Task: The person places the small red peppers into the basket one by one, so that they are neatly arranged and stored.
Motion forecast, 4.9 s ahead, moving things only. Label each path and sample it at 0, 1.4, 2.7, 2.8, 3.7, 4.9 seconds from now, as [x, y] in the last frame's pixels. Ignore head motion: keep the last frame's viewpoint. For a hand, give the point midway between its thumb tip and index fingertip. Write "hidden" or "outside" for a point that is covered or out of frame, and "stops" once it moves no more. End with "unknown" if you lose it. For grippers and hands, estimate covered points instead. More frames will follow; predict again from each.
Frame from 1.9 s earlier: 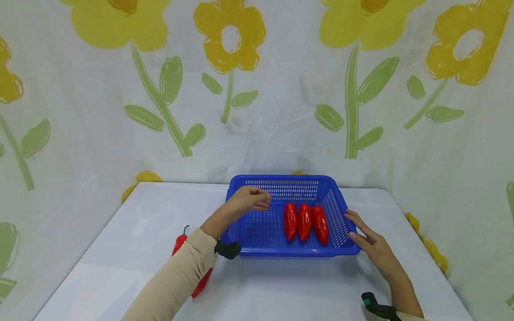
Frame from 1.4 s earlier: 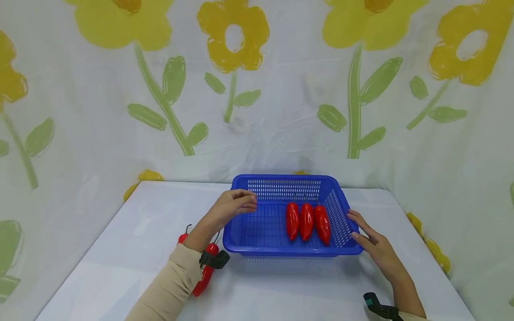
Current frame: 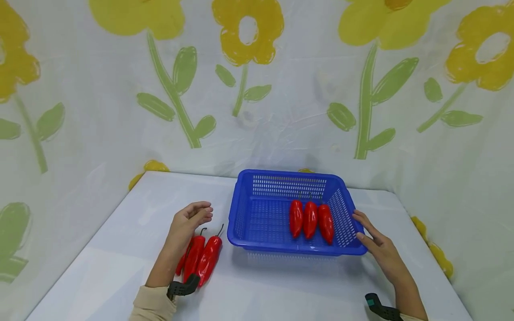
small red pepper: [182, 260] [182, 260] [179, 244] [181, 242] [203, 216] [248, 200]
left hand: [207, 208] [178, 225] [178, 236] [178, 234] [198, 211] [244, 191]

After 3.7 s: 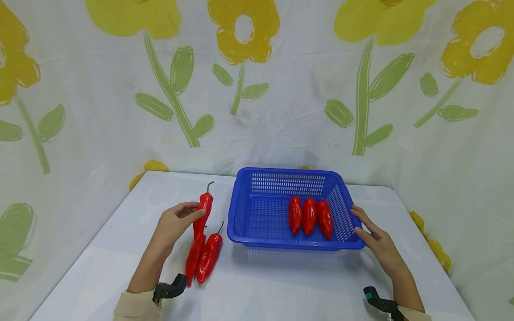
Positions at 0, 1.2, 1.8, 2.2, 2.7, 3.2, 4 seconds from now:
small red pepper: [202, 214] [245, 197] [260, 195] [270, 200] [278, 206] [282, 209] [283, 217]
left hand: [198, 209] [243, 189] [258, 187] [269, 192] [275, 198] [279, 201] [282, 208]

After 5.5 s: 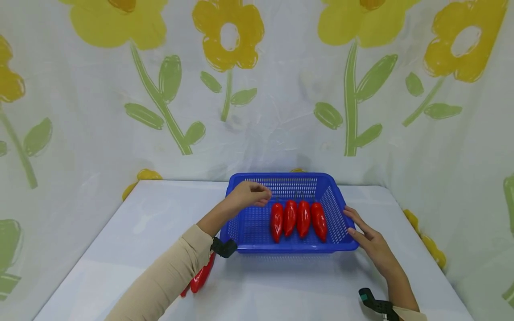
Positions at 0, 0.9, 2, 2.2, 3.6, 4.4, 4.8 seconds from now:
small red pepper: [186, 290] [186, 290] [186, 290] [186, 290] [186, 290] [171, 268] [169, 265]
left hand: [269, 196] [249, 201] [212, 212] [207, 216] [184, 243] [186, 257] [184, 255]

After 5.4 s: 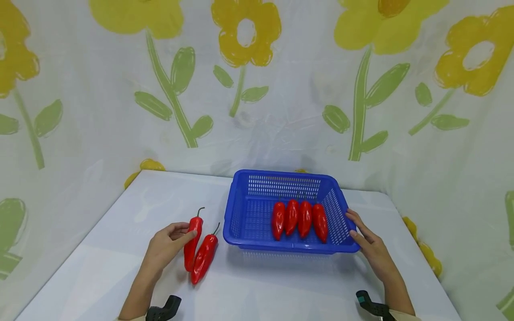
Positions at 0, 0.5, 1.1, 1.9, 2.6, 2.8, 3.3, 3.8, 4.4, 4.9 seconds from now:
small red pepper: [192, 243] [208, 220] [232, 204] [256, 204] [266, 207] [265, 209] [265, 212] [267, 217] stops
left hand: [190, 231] [204, 209] [229, 192] [253, 194] [263, 199] [263, 199] [262, 201] [263, 203] [265, 200] [266, 193]

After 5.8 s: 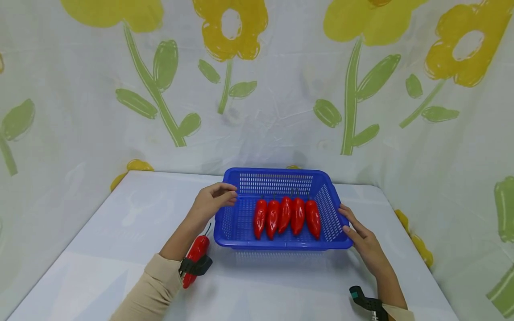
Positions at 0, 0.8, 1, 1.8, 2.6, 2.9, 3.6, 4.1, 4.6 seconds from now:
small red pepper: [195, 259] [195, 259] [195, 259] [195, 259] [192, 270] [191, 267] [188, 255] [191, 244] [199, 231]
left hand: [233, 192] [208, 212] [205, 217] [195, 234] [198, 252] [193, 248] [191, 234] [192, 222] [198, 210]

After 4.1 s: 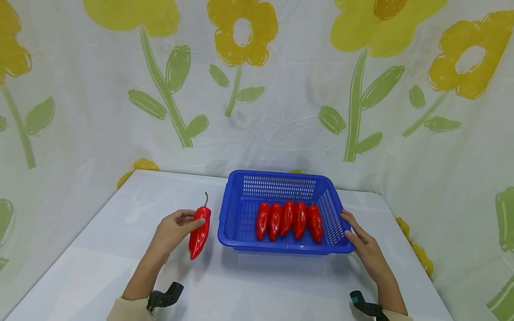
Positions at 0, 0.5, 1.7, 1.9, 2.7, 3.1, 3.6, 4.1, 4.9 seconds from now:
small red pepper: [199, 232] [206, 221] [230, 209] [233, 205] [246, 202] [248, 203] [251, 205] [251, 211] [249, 218]
left hand: [197, 219] [203, 207] [227, 195] [230, 193] [243, 190] [245, 192] [250, 196] [248, 199] [249, 207]

